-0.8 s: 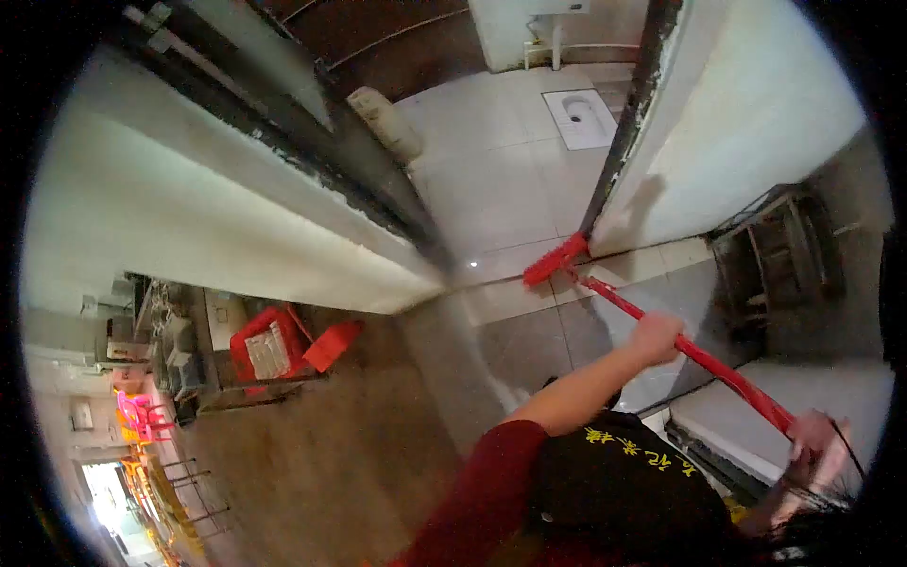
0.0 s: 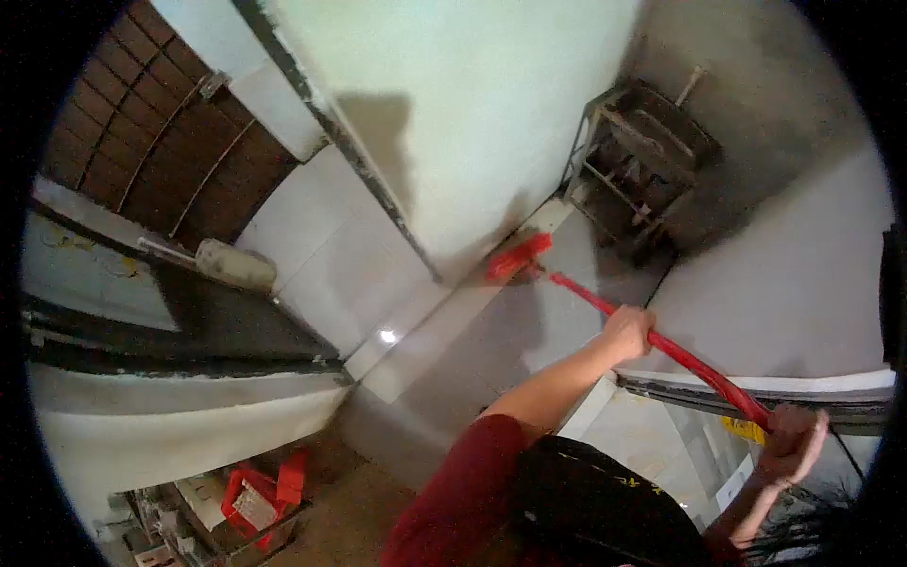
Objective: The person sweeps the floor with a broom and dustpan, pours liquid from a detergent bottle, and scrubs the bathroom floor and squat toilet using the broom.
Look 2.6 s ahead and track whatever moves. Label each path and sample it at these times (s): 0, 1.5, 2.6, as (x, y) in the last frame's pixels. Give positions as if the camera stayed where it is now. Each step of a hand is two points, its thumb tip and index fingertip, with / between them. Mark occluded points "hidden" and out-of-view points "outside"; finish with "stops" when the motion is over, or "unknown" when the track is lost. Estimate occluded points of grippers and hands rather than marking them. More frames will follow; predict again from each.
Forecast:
red long-handled broom: (660, 342) (677, 350) (680, 376)
left hand: (643, 337)/(640, 332) (655, 345)/(656, 343) (652, 382)/(645, 380)
right hand: (813, 420)/(795, 426) (745, 405)/(737, 423) (845, 345)/(838, 355)

